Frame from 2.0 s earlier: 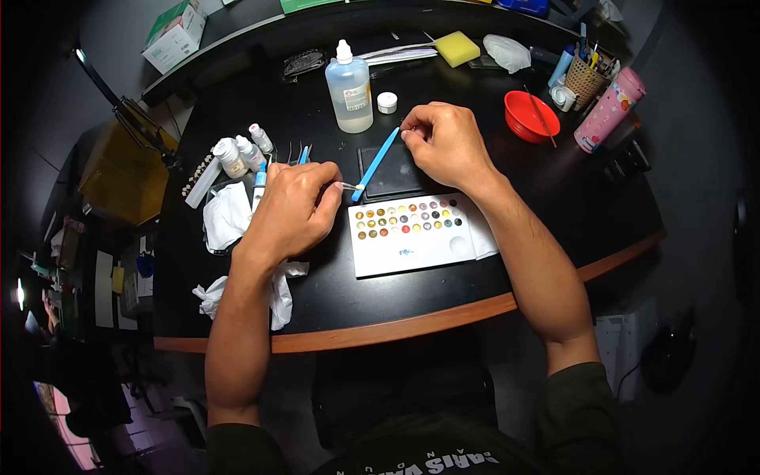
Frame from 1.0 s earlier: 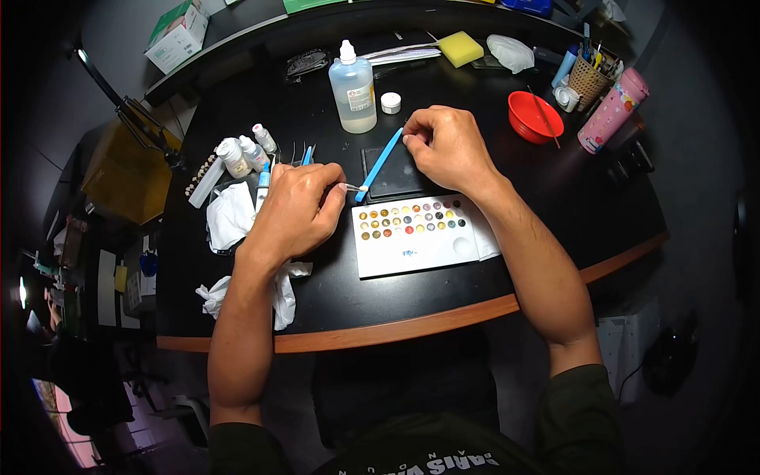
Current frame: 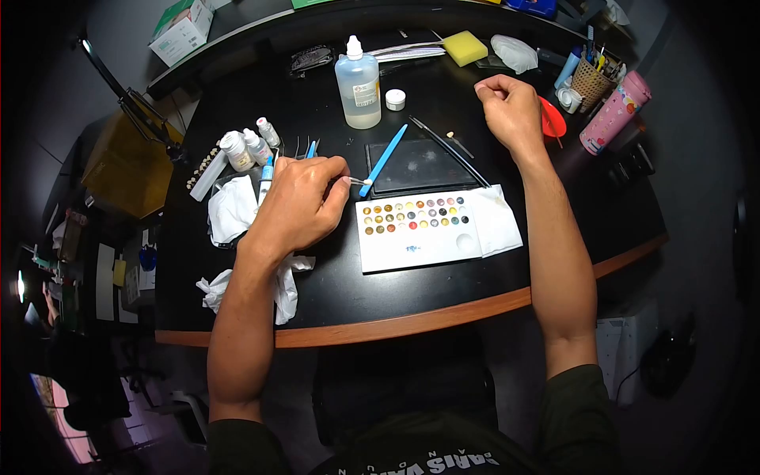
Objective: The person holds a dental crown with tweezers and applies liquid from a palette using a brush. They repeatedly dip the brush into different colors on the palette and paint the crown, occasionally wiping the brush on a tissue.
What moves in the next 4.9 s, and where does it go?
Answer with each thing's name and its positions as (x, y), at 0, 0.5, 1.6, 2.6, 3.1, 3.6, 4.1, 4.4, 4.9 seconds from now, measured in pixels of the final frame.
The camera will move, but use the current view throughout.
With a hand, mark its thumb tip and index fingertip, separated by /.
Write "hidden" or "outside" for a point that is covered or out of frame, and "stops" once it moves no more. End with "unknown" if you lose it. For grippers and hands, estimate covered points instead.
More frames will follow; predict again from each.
blue-grey fine paintbrush: (452, 153) (452, 153) (452, 153) (452, 153) (446, 148) (445, 149) (444, 147) (444, 145) (444, 140)
right hand: (481, 88)/(479, 91) (470, 94)/(469, 97) (462, 140)/(456, 130) (461, 141)/(457, 131) (454, 151)/(464, 146) stops

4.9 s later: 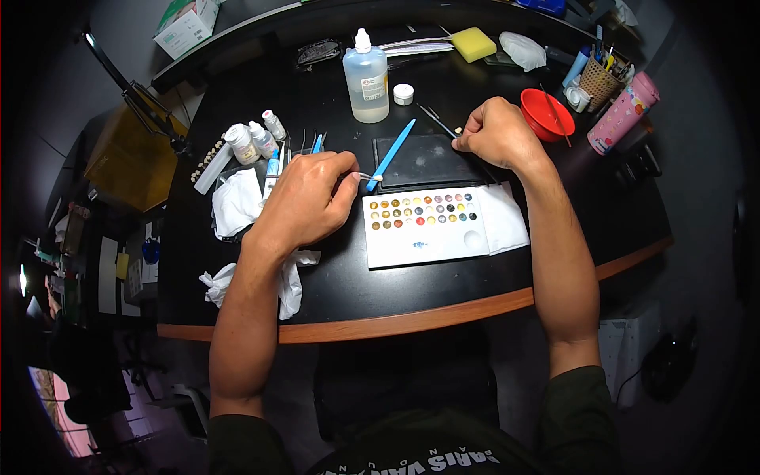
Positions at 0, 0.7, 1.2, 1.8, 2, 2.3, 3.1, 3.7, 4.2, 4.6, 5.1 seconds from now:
blue-grey fine paintbrush: (454, 135) (452, 131) (451, 129) (449, 100) (483, 103) (568, 102) (546, 203) (542, 264) (548, 261) (541, 271) (530, 232)
right hand: (458, 144)/(476, 145) (456, 138)/(473, 142) (457, 136)/(472, 142) (447, 103)/(451, 105) (470, 82)/(452, 74) (536, 99)/(523, 80) (530, 197)/(524, 197) (534, 250)/(534, 256) (544, 248)/(540, 263) (531, 262)/(533, 262) (515, 225)/(512, 224)

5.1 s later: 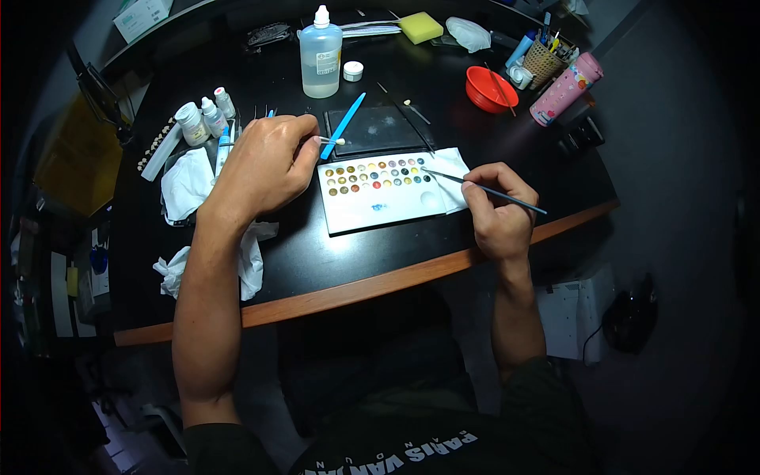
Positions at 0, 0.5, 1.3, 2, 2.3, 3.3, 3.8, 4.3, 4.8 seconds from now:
blue-grey fine paintbrush: (484, 189) (494, 210) (486, 219) (508, 205) (502, 127) (508, 203) (508, 203) (499, 205) (497, 204)
metal tweezers: (325, 140) (327, 141) (326, 141) (325, 142) (327, 144) (333, 152) stops
small white dental crown: (341, 141) (341, 143) (340, 144) (340, 145) (341, 146) (345, 155) stops
left hand: (312, 140)/(307, 144) (313, 140)/(308, 145) (313, 142)/(307, 146) (313, 141)/(308, 144) (312, 142)/(307, 145) (321, 151)/(312, 158) stops
right hand: (470, 182)/(468, 181) (480, 201)/(481, 199) (479, 205)/(479, 210) (505, 202)/(487, 181) (463, 123)/(463, 122) (481, 192)/(473, 196) (482, 193)/(473, 195) (466, 198)/(459, 201) (465, 198)/(458, 200)

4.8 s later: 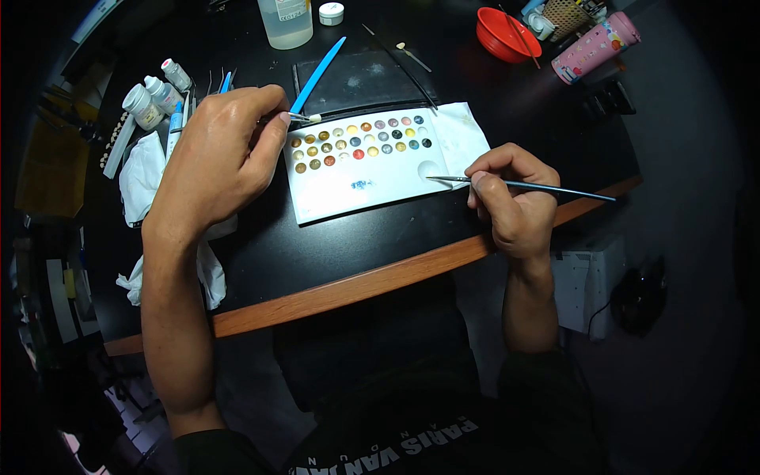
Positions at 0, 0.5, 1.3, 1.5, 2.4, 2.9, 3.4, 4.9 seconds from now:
blue-grey fine paintbrush: (520, 184) (522, 183) (461, 43) (442, 104) (455, 139) (457, 139) (457, 137) (506, 100)
metal tweezers: (298, 118) (298, 117) (306, 110) (311, 113) (326, 134) (327, 135) (331, 131) (307, 121)
small white dental crown: (315, 119) (315, 117) (322, 110) (325, 116) (339, 137) (339, 138) (345, 134) (316, 127)
left hand: (279, 119)/(273, 127) (276, 118)/(272, 125) (287, 114)/(301, 100) (292, 116)/(309, 92) (306, 133)/(322, 109) (305, 131)/(324, 108) (309, 130)/(330, 102) (286, 119)/(305, 98)
right hand: (477, 172)/(468, 175) (484, 166)/(473, 171) (391, 58)/(381, 37) (377, 111)/(390, 95) (385, 133)/(411, 130) (387, 134)/(414, 130) (391, 131)/(416, 127) (466, 153)/(468, 141)

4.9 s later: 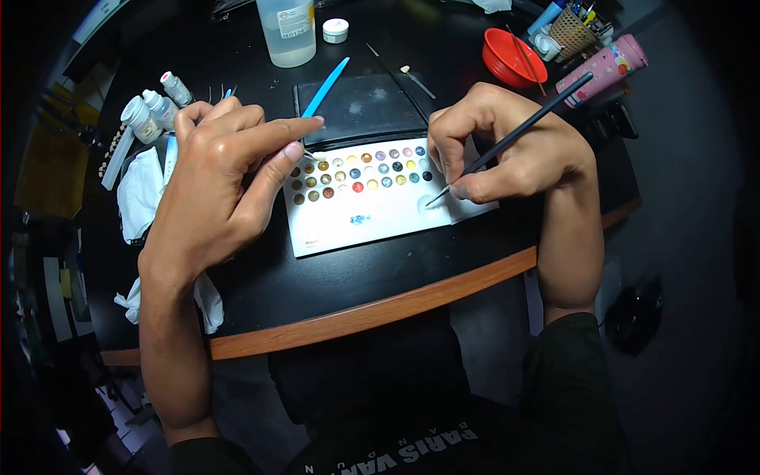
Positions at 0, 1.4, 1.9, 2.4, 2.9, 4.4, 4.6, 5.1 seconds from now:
blue-grey fine paintbrush: (511, 138) (449, 197) (455, 198) (454, 195) (465, 197) (453, 202) (453, 206) (454, 208)
metal tweezers: (306, 153) (329, 171) (329, 176) (329, 173) (329, 176) stops
small white dental crown: (316, 160) (342, 175) (342, 179) (342, 177) (342, 181) (344, 184) stops
left hand: (285, 151)/(306, 128) (304, 171)/(324, 147) (308, 175)/(323, 154) (310, 172)/(325, 148) (305, 176)/(323, 153) stops
right hand: (468, 192)/(469, 179) (389, 182)/(409, 178) (391, 187)/(417, 179) (390, 184)/(414, 180) (394, 186)/(424, 181) (385, 193)/(414, 184) (386, 196)/(412, 192) (393, 196)/(417, 192)

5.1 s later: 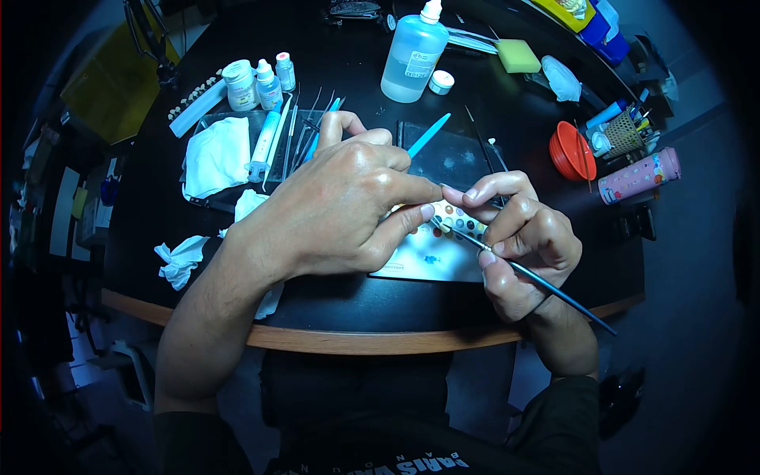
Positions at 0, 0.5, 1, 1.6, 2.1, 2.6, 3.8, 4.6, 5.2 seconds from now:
blue-grey fine paintbrush: (526, 273) (541, 266) (543, 260) (544, 256) (524, 271) (532, 277) (520, 253) (512, 255) (533, 259)
metal tweezers: (435, 221) (436, 217) (437, 217) (436, 216) (435, 209) (435, 209) (440, 168) (436, 170) (433, 168)
small white dental crown: (445, 228) (447, 225) (448, 224) (448, 222) (447, 215) (447, 216) (455, 164) (452, 165) (449, 164)
left hand: (418, 213)/(430, 198) (419, 210)/(431, 195) (420, 211)/(433, 197) (420, 212)/(433, 196) (416, 206)/(426, 192) (415, 204)/(425, 191) (425, 176)/(424, 175) (417, 177)/(410, 180) (414, 174)/(406, 176)
right hand: (485, 252)/(504, 254) (498, 248)/(514, 249) (501, 243)/(514, 246) (502, 242)/(514, 242) (485, 246)/(501, 246) (489, 250)/(510, 253) (486, 215)/(510, 227) (478, 211)/(499, 222) (499, 226)/(515, 233)

